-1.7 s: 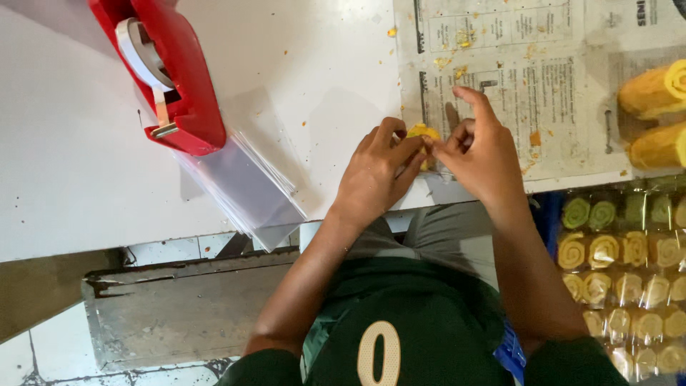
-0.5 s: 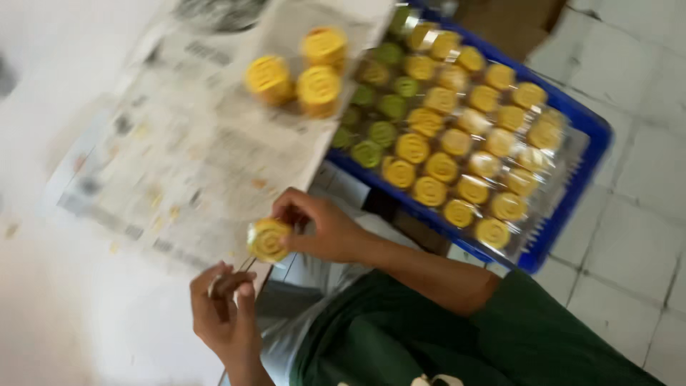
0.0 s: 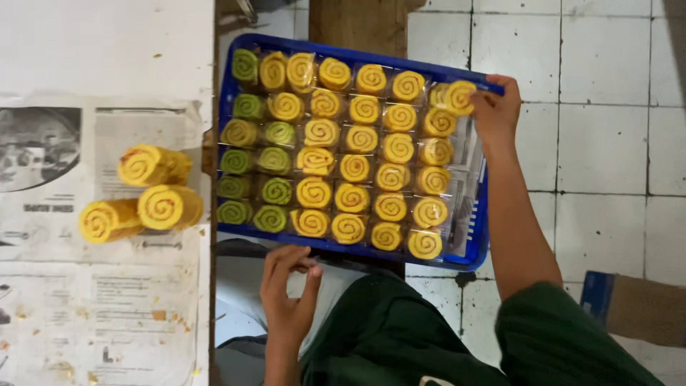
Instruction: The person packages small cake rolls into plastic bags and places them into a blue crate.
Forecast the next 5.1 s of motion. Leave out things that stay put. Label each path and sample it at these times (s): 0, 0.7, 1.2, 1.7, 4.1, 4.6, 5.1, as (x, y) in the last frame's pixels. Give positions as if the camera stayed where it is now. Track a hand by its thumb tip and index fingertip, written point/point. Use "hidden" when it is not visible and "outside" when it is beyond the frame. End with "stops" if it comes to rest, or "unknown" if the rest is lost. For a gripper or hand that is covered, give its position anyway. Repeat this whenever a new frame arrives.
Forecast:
wrapped yellow cake roll slice: (460, 98) (426, 121) hidden hidden hidden hidden hidden
yellow cake roll slice: hidden hidden hidden hidden (103, 253) outside outside
stack of yellow cake roll slices: (109, 220) (109, 220) (105, 226) (102, 260) (81, 381) stops
stack of yellow cake roll slices: (169, 207) (169, 207) (163, 212) (149, 256) (106, 372) stops
left hand: (316, 267)/(311, 250) (234, 255)/(227, 249) (138, 252)/(40, 234) (136, 273)/(72, 255) outside outside outside
right hand: (473, 93)/(486, 83) (424, 84)/(444, 64) (171, 239)/(168, 194) (158, 283)/(160, 236) (113, 259)/(97, 253) outside outside

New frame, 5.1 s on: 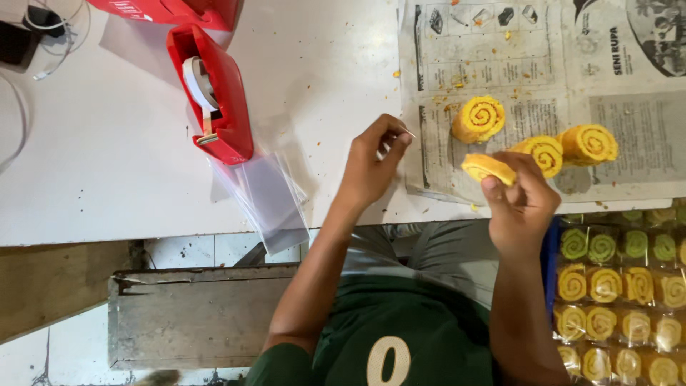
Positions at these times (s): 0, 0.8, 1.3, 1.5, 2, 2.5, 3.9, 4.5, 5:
yellow cake roll slice: (489, 168) (390, 156) (368, 166) (368, 166) (368, 166) (367, 168) hidden (382, 164) (379, 167)
clear plastic wrapper: (399, 150) (374, 164) (365, 166) (365, 169) (366, 171) (365, 170) hidden (383, 164) (379, 164)
left hand: (409, 138)/(406, 131) (362, 159)/(363, 120) (354, 206)/(332, 177) (350, 202)/(336, 183) (344, 187)/(336, 158) (341, 163)/(328, 141) (373, 175)/(364, 161) (373, 184)/(368, 177) (375, 168)/(373, 162)
right hand: (482, 176)/(488, 161) (391, 161)/(392, 143) (386, 168)/(390, 134) (392, 159)/(400, 143) (394, 184)/(388, 147) (377, 172)/(373, 154) (278, 135)/(282, 129) (191, 129)/(194, 133) (226, 159)/(234, 164)

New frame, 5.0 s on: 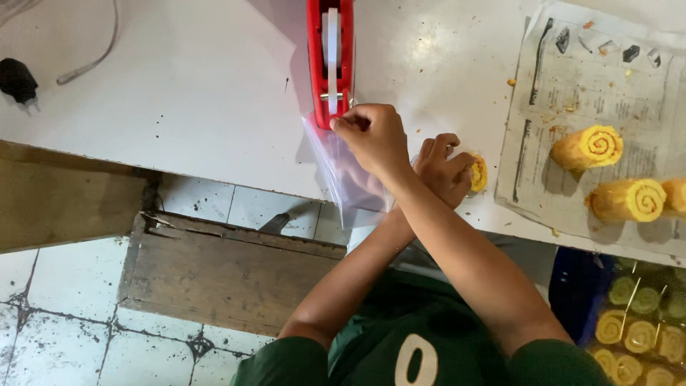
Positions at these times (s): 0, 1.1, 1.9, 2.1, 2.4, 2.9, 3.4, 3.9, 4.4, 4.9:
small piece of clear tape: hidden hidden hidden hidden hidden hidden (329, 121) (489, 160) (491, 172) hidden
right hand: (337, 126)/(341, 132) (348, 95)/(346, 87) (336, 105)/(357, 101) (333, 107)/(339, 112) (332, 107)/(326, 101) (332, 110)/(327, 98) (330, 128)/(333, 92) (489, 162)/(491, 150) (494, 177)/(494, 168) (488, 176)/(490, 161)

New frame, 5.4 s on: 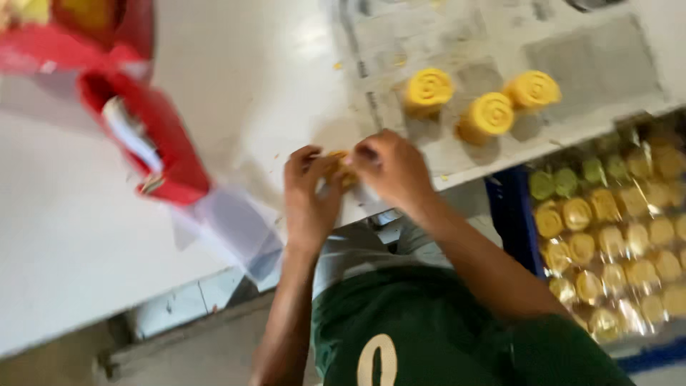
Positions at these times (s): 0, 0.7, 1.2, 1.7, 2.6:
yellow cake roll slice: (339, 169) (526, 243) outside outside hidden
clear plastic wrapper: (339, 169) (528, 245) outside outside hidden
left hand: (337, 178)/(333, 164) (523, 248)/(520, 213) (601, 316)/(616, 292) (599, 314)/(612, 306) (276, 238)/(238, 222)
right hand: (347, 162)/(353, 149) (532, 258)/(543, 236) outside outside (295, 195)/(296, 166)

